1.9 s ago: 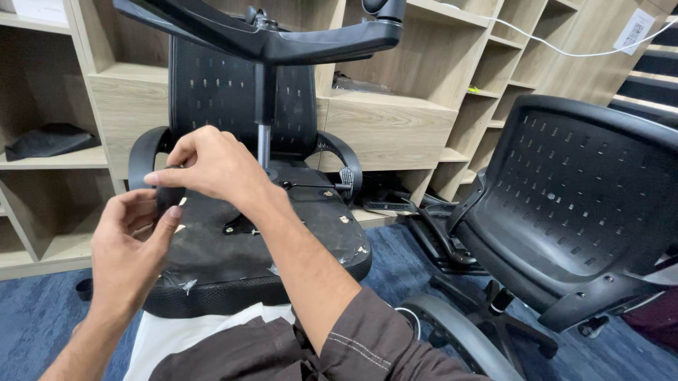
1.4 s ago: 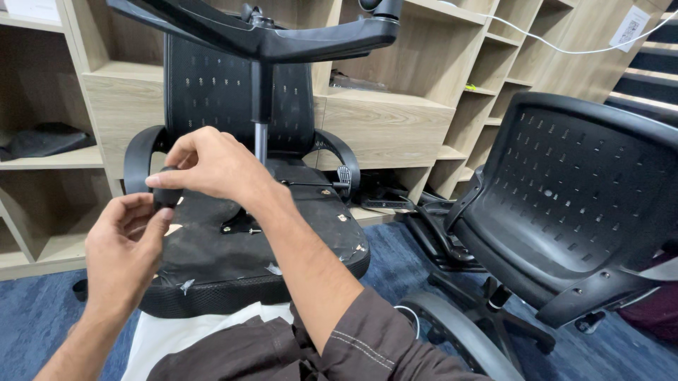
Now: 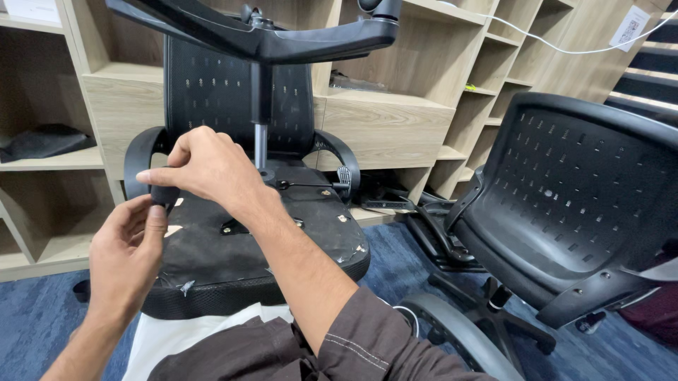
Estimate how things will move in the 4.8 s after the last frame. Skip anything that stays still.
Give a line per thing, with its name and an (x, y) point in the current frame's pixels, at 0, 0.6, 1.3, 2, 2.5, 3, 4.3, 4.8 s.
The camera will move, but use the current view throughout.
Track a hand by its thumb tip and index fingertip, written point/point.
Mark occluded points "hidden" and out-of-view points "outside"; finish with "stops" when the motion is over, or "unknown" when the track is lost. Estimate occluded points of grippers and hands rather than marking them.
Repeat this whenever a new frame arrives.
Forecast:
black-handled screwdriver: (163, 203) (159, 206) (160, 207) (252, 187) (311, 182) (312, 181) (307, 182) (311, 177)
left hand: (161, 211)/(154, 200) (165, 215)/(160, 201) (165, 215)/(156, 202) (255, 203)/(248, 191) (309, 196)/(305, 186) (311, 193)/(307, 183) (314, 192)/(296, 187) (314, 184)/(302, 176)
right hand: (145, 181)/(176, 178) (159, 189)/(148, 164) (137, 183)/(168, 182) (249, 161)/(254, 143) (317, 157)/(320, 141) (319, 158)/(321, 142) (303, 151)/(304, 142) (311, 147)/(313, 138)

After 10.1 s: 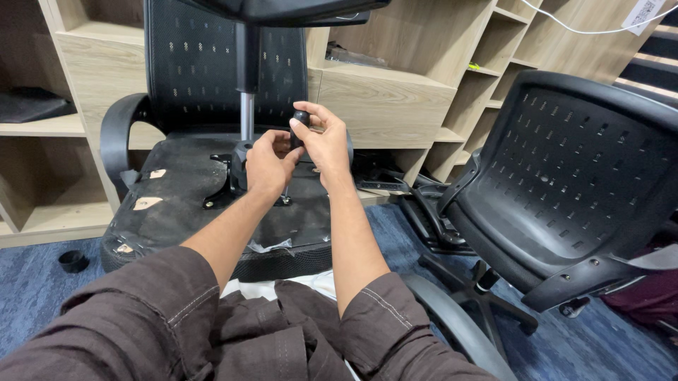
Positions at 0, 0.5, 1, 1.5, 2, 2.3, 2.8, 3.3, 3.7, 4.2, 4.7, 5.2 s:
right hand: (292, 124)/(295, 104) (301, 116)/(302, 101) (304, 115)/(301, 103) (306, 116)/(298, 105) (297, 121)/(299, 108) (306, 119)/(304, 100) (305, 117)/(300, 102) (304, 118)/(300, 104) (293, 116)/(294, 108) (296, 116)/(293, 110) (299, 115)/(289, 105) (302, 115)/(294, 105)

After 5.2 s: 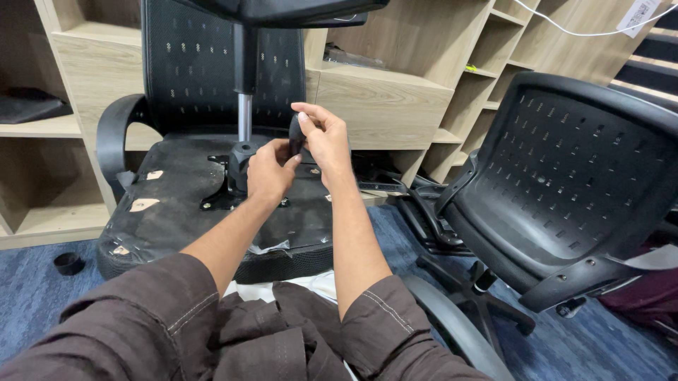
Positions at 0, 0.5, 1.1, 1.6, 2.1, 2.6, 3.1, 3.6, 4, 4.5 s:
right hand: (300, 116)/(292, 106) (300, 116)/(292, 108) (299, 117)/(291, 108) (299, 117)/(291, 107) (300, 116)/(299, 104) (300, 118)/(296, 103) (296, 115)/(295, 104) (311, 110)/(310, 100) (308, 114)/(302, 99) (293, 119)/(298, 108)

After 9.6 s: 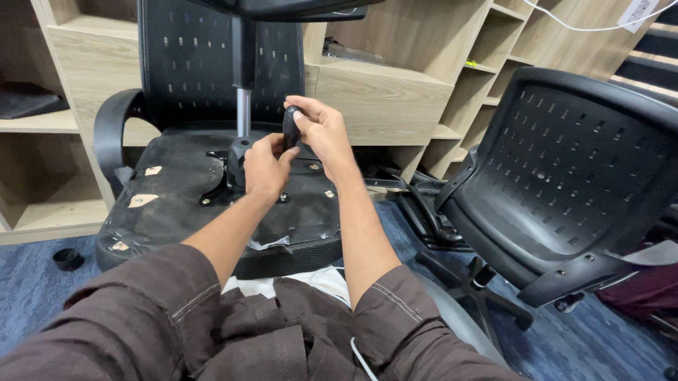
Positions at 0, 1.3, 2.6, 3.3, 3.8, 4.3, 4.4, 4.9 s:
black-handled screwdriver: (289, 147) (294, 146) (297, 146) (296, 143) (297, 143) (298, 148) stops
right hand: (293, 112)/(287, 96) (302, 101)/(298, 97) (293, 123)/(299, 104) (304, 119)/(304, 102) (303, 121)/(304, 103) (296, 120)/(305, 102) (296, 124)/(310, 113) (296, 121)/(308, 110)

